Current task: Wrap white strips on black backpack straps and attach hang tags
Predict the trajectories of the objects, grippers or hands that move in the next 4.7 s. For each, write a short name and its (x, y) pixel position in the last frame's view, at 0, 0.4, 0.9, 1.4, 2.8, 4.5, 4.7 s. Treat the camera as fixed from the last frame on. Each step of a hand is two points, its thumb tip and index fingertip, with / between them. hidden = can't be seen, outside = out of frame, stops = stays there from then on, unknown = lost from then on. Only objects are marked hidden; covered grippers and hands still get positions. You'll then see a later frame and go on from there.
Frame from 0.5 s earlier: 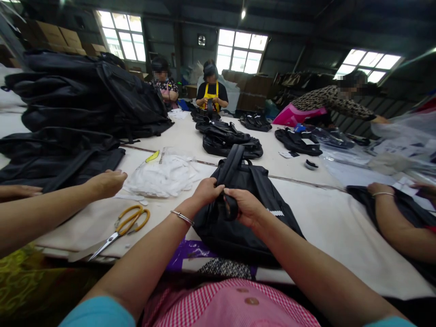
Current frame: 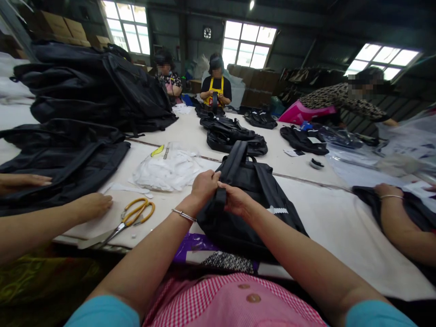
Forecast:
left hand: (220, 173)/(217, 182) (211, 203)/(210, 207) (214, 205)/(218, 202) (216, 205)/(216, 208) (218, 201)/(219, 198) (217, 198)/(214, 199) (224, 165)/(228, 180)

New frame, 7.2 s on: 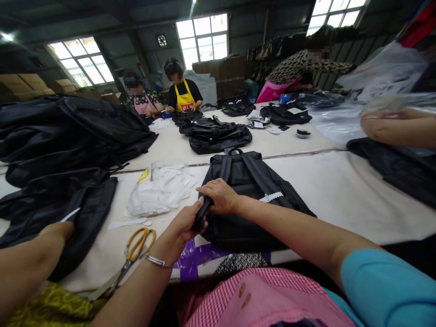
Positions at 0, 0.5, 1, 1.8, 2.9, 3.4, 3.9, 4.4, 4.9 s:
black backpack: (249, 200) (249, 199) (249, 200) (249, 199) (241, 184) (240, 182) (242, 202) (242, 200) (237, 204)
left hand: (202, 198)/(205, 211) (204, 208)/(212, 215) (208, 212)/(210, 211) (212, 207)/(215, 208) unknown
right hand: (207, 206)/(199, 193) (210, 200)/(202, 191) (216, 197)/(205, 187) (214, 199)/(206, 193) (208, 193)/(205, 189) (207, 192)/(205, 189) (209, 197)/(206, 192) (215, 201)/(205, 194) (221, 201)/(205, 198)

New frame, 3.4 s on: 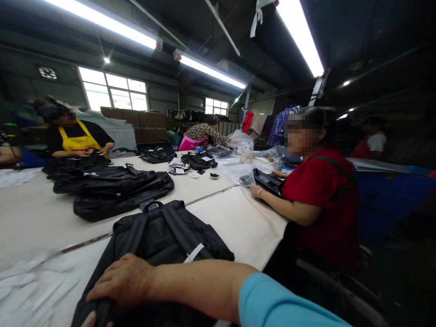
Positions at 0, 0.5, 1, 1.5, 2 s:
black backpack: (158, 254) (159, 289) (159, 286) (150, 299) (143, 297)
right hand: (94, 307)/(91, 300) (98, 315)/(91, 306) (111, 316)/(88, 313) (123, 309)/(85, 325) outside/(30, 320)

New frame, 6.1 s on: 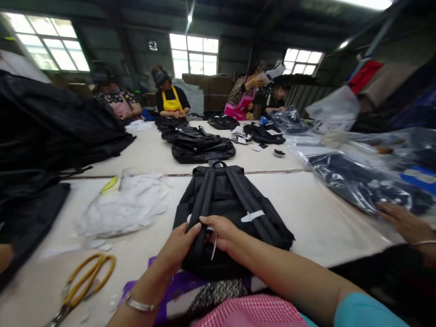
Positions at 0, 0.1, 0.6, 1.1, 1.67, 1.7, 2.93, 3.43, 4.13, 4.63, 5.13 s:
white strip: (214, 242) (214, 245) (187, 221) (198, 223) (193, 223) (193, 223) (191, 227) (194, 222) stops
left hand: (202, 225)/(203, 229) (200, 226)/(201, 227) (200, 226)/(200, 232) (201, 226)/(203, 231) (202, 229)/(204, 230) (202, 229)/(204, 230) (203, 232)/(204, 235) (204, 230)/(204, 236) (192, 219)/(196, 233) (194, 221)/(197, 230) (191, 218)/(192, 232)
right hand: (198, 218)/(198, 221) (199, 217)/(199, 222) (205, 226)/(208, 228) (209, 227)/(199, 220) (197, 221)/(188, 218) (198, 222)/(188, 218) (183, 221)/(185, 222) (199, 221)/(203, 229) stops

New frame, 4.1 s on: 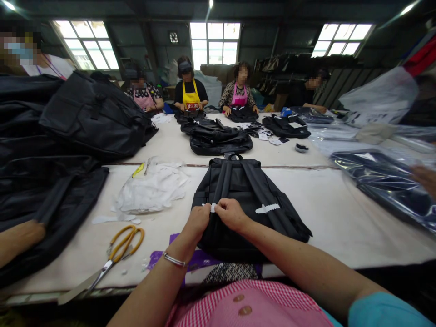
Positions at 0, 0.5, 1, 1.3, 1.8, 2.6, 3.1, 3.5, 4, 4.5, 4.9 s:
white strip: (213, 208) (215, 206) (213, 206) (215, 207) (211, 206) (212, 208) (212, 202) (208, 202) (207, 202) (210, 203) (210, 206)
left hand: (208, 204)/(212, 216) (211, 206)/(213, 214) (208, 202)/(209, 215) (210, 201)/(208, 217) (215, 205)/(210, 217) (214, 205)/(211, 214) (214, 205)/(213, 211) (209, 216)/(205, 206) (204, 217)/(203, 207) (204, 212)/(207, 216) (213, 222)/(210, 220)
right hand: (216, 207)/(220, 214) (219, 207)/(220, 213) (216, 206)/(220, 214) (221, 202)/(225, 211) (215, 207)/(223, 212) (217, 205)/(219, 213) (215, 206)/(218, 209) (219, 205)/(218, 209) (283, 203)/(281, 199) (290, 206)/(286, 201) (290, 208)/(286, 204)

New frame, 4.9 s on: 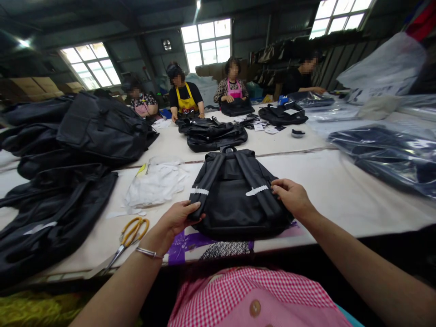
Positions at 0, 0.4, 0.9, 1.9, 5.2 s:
black backpack: (236, 193) (235, 192) (239, 192) (235, 192) (242, 184)
left hand: (202, 205)/(201, 204) (200, 202)/(198, 201) (204, 199)/(202, 201) (202, 208)/(201, 218) unknown
right hand: (273, 187)/(271, 185) (261, 188)/(257, 187) (213, 179)/(208, 189) (207, 192)/(206, 191) (257, 200)/(255, 186)

